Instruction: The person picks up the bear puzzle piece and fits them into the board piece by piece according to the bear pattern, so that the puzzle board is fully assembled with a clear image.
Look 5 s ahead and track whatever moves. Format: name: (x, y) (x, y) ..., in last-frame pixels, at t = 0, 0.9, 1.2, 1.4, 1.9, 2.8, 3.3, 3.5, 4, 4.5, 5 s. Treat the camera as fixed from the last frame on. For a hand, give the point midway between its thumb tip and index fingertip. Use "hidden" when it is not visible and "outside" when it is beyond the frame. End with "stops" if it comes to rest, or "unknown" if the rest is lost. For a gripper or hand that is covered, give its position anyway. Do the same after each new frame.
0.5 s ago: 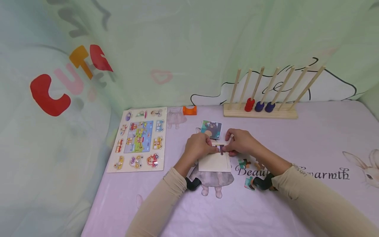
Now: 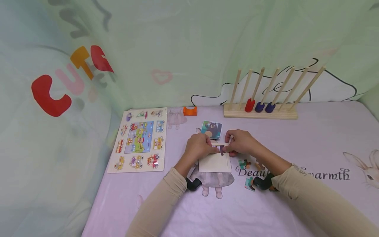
teal green edge puzzle piece: (243, 164) (243, 164) (243, 164) (243, 164) (243, 164) (243, 164) (243, 164) (243, 164) (243, 163) (235, 159) (221, 159)
left hand: (223, 149) (213, 146) stops
right hand: (233, 146) (233, 146) (233, 146) (233, 146) (238, 148) (254, 162) (254, 164) (254, 164) (254, 161) (246, 158) (233, 155)

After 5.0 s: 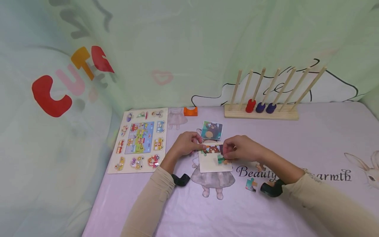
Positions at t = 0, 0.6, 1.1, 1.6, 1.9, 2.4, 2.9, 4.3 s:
teal green edge puzzle piece: (221, 159) (212, 157) (207, 157) stops
right hand: (233, 156) (224, 154) (220, 154) stops

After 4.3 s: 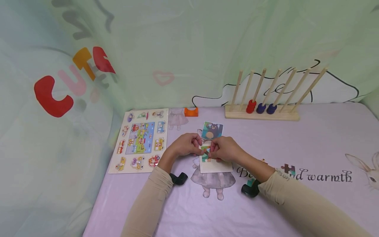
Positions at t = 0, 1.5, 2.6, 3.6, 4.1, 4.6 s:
right hand: (219, 154) (220, 155) (257, 152) (269, 160) stops

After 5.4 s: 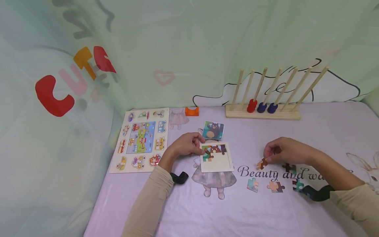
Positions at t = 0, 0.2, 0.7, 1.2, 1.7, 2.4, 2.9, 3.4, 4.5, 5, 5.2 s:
brown and orange bear-body puzzle piece: (262, 163) (260, 162) (252, 159) (239, 156) (228, 154) (221, 155) (217, 156) (216, 156) stops
right hand: (273, 160) (273, 158) (261, 153) (247, 150) (238, 148) (229, 149) (225, 151) (224, 152) (224, 152) (228, 153) (228, 155)

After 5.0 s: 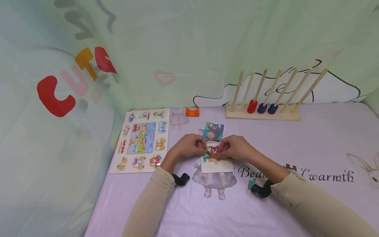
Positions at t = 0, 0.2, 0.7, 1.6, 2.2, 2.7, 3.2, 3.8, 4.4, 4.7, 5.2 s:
right hand: (228, 154) (228, 156) (228, 156) (228, 156) (228, 153) (228, 153) (228, 152) (230, 152) (246, 152) (261, 152) (282, 158)

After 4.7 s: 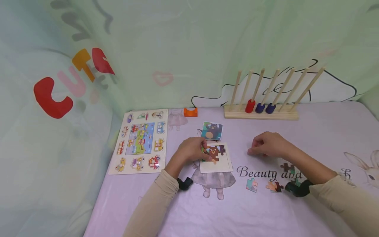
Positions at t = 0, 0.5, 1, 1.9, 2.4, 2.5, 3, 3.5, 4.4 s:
dark brown and teal puzzle piece: (288, 169) (288, 169) (288, 169) (288, 168) (287, 168) (287, 168) (287, 168) (284, 164) (260, 156)
right hand: (259, 152) (280, 157) (293, 162) (292, 165) (292, 166) (292, 167) (293, 167) (291, 164) (265, 153)

